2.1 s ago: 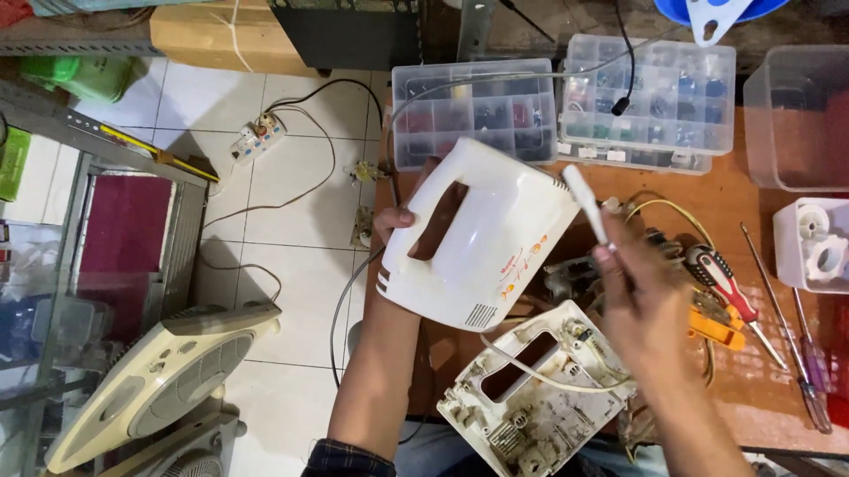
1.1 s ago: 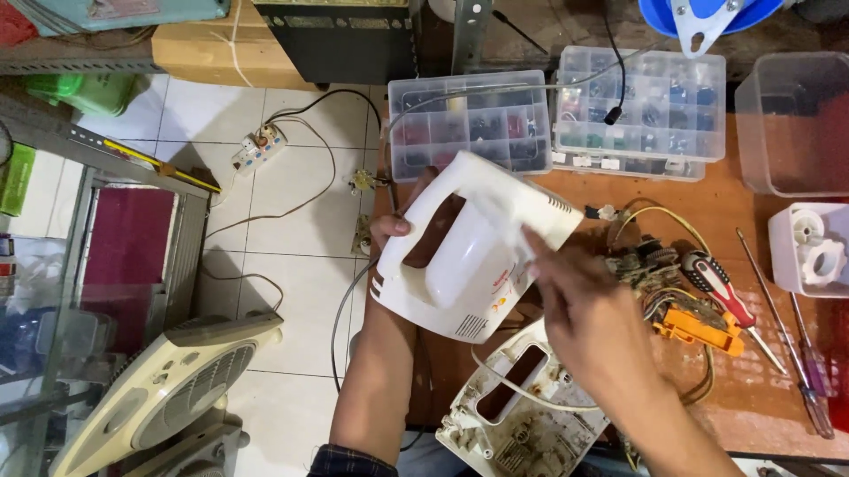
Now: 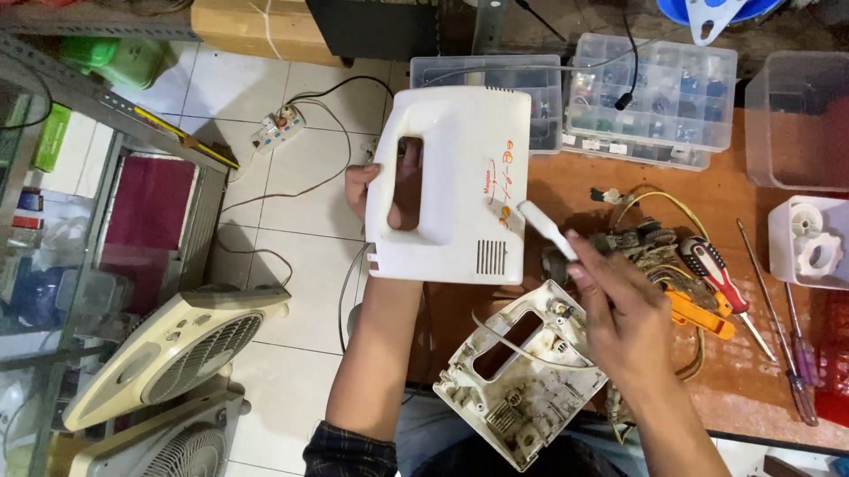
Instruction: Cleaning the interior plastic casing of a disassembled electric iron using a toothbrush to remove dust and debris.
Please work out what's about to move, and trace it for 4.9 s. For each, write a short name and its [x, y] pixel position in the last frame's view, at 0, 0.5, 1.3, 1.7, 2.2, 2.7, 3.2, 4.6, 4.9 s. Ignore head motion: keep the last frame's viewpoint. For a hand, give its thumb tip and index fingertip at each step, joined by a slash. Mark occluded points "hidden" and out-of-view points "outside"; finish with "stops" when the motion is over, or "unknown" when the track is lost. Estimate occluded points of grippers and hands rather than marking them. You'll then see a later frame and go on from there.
white plastic casing half with orange logo: [448, 186] [453, 206] [443, 234] [477, 246] [477, 229] [483, 217] [486, 201] [486, 212] [486, 220]
white toothbrush: [560, 241] [558, 262] [520, 229] [540, 225] [543, 191] [599, 207] [587, 293] [578, 262] [569, 240]
left hand: [376, 165]/[408, 134] [381, 203]/[403, 187] [378, 219]/[388, 237] [379, 210]/[384, 208] [477, 257]/[421, 181] [501, 221]/[460, 135] [496, 169]/[457, 128] [499, 178]/[471, 127] [509, 190]/[482, 136]
right hand: [575, 280]/[578, 243] [583, 289]/[566, 270] [500, 299]/[530, 223] [515, 293]/[539, 232] [516, 273]/[534, 240] [610, 235]/[585, 239] [601, 316]/[603, 333] [591, 289]/[581, 314] [578, 260]/[573, 291]

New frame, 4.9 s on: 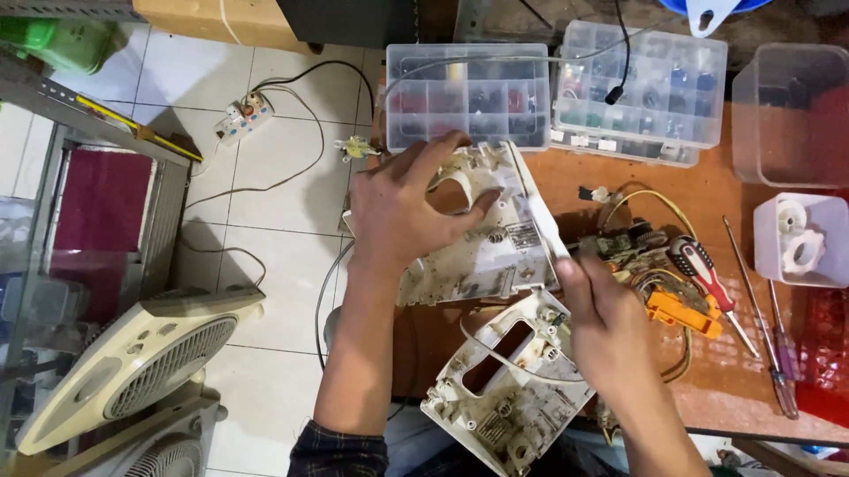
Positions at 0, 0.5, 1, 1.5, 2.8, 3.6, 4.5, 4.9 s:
white plastic casing half with orange logo: [471, 228] [468, 232] [468, 235] [474, 244] [460, 226] [453, 221] stops
white toothbrush: [557, 246] [553, 228] [554, 245] [565, 259] [518, 223] [503, 193] [482, 179] [479, 160]
left hand: [494, 195]/[465, 138] [498, 197]/[463, 146] [496, 215]/[459, 155] [514, 216]/[484, 159] [432, 209]/[451, 154] [417, 197]/[425, 149] [413, 192]/[415, 155] [408, 181]/[417, 156]
right hand: [566, 267]/[561, 299] [562, 255]/[556, 291] [571, 274]/[561, 314] [570, 287]/[567, 324] [538, 254]/[532, 230] [532, 222]/[515, 185] [512, 206]/[494, 165] [503, 198]/[490, 152]

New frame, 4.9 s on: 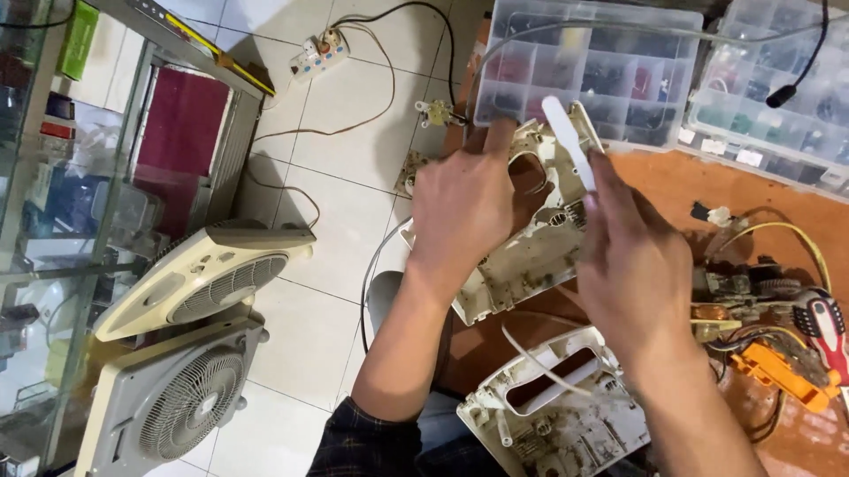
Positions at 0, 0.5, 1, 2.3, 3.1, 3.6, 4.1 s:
white plastic casing half with orange logo: [524, 219] [526, 220] [554, 236] [549, 183] [591, 131] [597, 127] [599, 132]
white toothbrush: [578, 159] [586, 178] [609, 205] [569, 209] [550, 194] [568, 160] [559, 171]
left hand: [486, 168]/[503, 141] [474, 192]/[500, 136] [553, 190]/[557, 119] [507, 115]/[488, 84] [476, 93]/[516, 139] [479, 111]/[503, 153] [483, 109]/[520, 157]
right hand: [597, 209]/[595, 152] [623, 214]/[607, 170] [645, 244]/[626, 198] [580, 266]/[590, 205] [543, 232]/[558, 166] [573, 240]/[573, 176] [571, 246]/[566, 180]

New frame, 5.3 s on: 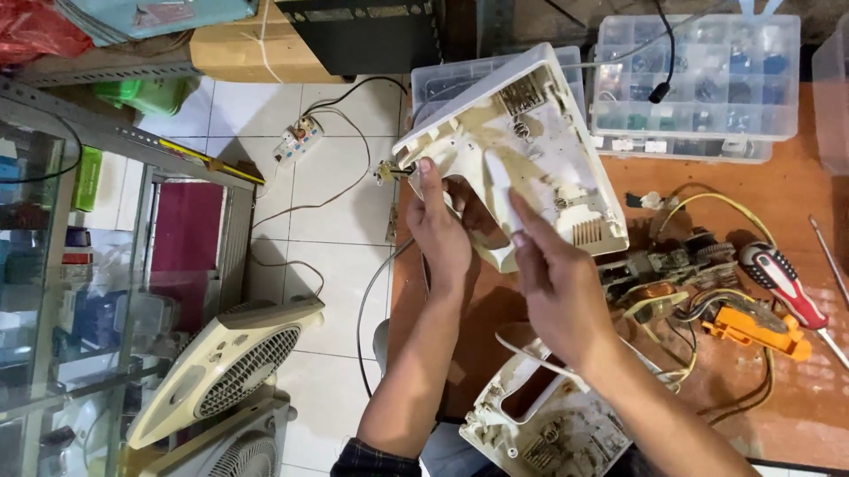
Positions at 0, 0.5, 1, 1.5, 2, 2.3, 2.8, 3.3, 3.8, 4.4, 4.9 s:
white plastic casing half with orange logo: [517, 162] [524, 162] [520, 160] [513, 156] [523, 165] [525, 167] [533, 177] [523, 175] [526, 185] [524, 189] [535, 177]
white toothbrush: [508, 201] [502, 199] [510, 187] [537, 201] [533, 161] [537, 194] [552, 145] [568, 154] [575, 179] [581, 179] [571, 151]
left hand: [414, 166]/[451, 203] [433, 164]/[463, 193] [426, 168]/[452, 201] [427, 158]/[459, 184] [453, 157]/[477, 178] [454, 154]/[480, 194] [473, 164]/[490, 198] [464, 162]/[481, 192] [465, 161]/[483, 200] [463, 161]/[479, 206] [465, 184]/[484, 217]
right hand: [522, 268]/[503, 215] [527, 233]/[513, 183] [538, 239]/[515, 191] [555, 236]/[534, 189] [556, 211]/[533, 160] [564, 229]/[538, 179] [554, 178]/[545, 132] [567, 183]/[562, 147] [599, 208]/[578, 177] [601, 208]/[579, 174] [569, 187]/[568, 135]

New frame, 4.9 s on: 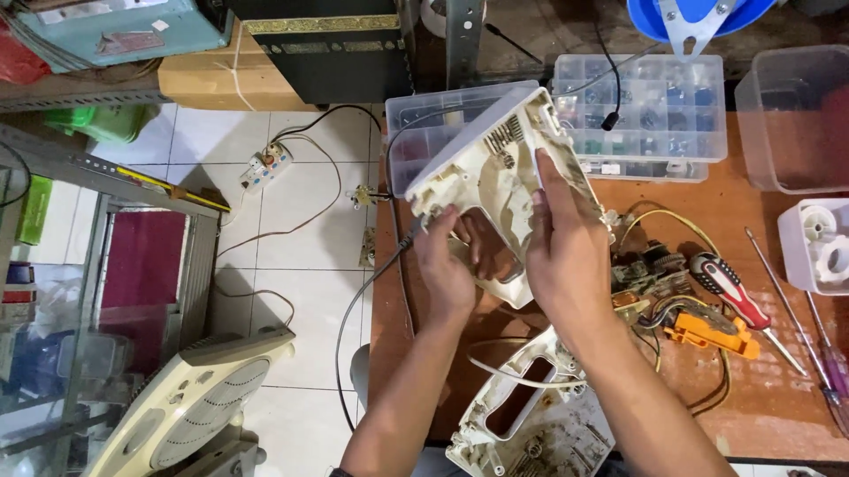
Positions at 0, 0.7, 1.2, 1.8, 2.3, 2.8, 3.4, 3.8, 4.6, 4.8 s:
white toothbrush: [539, 172] [526, 169] [536, 173] [541, 181] [530, 181] [538, 178] [543, 169] [543, 169] [551, 192] [544, 187]
left hand: [441, 204]/[460, 235] [447, 213]/[464, 241] [449, 210]/[463, 240] [454, 205]/[464, 237] [453, 204]/[462, 233] [454, 207]/[464, 236] [451, 205]/[461, 236] [453, 205]/[463, 237] [460, 209]/[468, 240] [453, 206]/[461, 234]
right hand: [539, 205]/[535, 158] [538, 203]/[525, 168] [550, 214]/[538, 175] [557, 234]/[544, 196] [537, 220]/[526, 181] [549, 225]/[540, 187] [557, 217]/[548, 178] [545, 218]/[540, 178] [561, 240]/[551, 201] [561, 247]/[550, 208]

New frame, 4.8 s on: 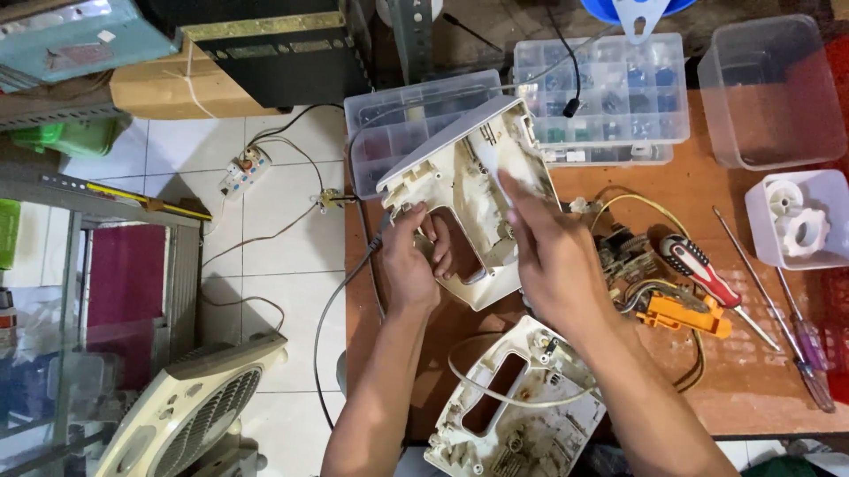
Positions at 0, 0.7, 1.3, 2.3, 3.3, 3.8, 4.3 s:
white plastic casing half with orange logo: [472, 201] [469, 203] [472, 205] [470, 208] [443, 248] [433, 264] [423, 288]
white toothbrush: [500, 186] [491, 179] [507, 171] [527, 177] [493, 180] [513, 214] [544, 266]
left hand: [416, 209]/[427, 237] [410, 207]/[423, 238] [414, 210]/[426, 239] [417, 203]/[431, 222] [368, 187]/[401, 201] [408, 220]/[437, 213] [422, 224]/[440, 179]
right hand: [521, 245]/[507, 207] [509, 222]/[498, 183] [515, 216]/[504, 176] [546, 219]/[528, 181] [517, 207]/[513, 192] [519, 238]/[524, 228] [567, 295]/[565, 273]

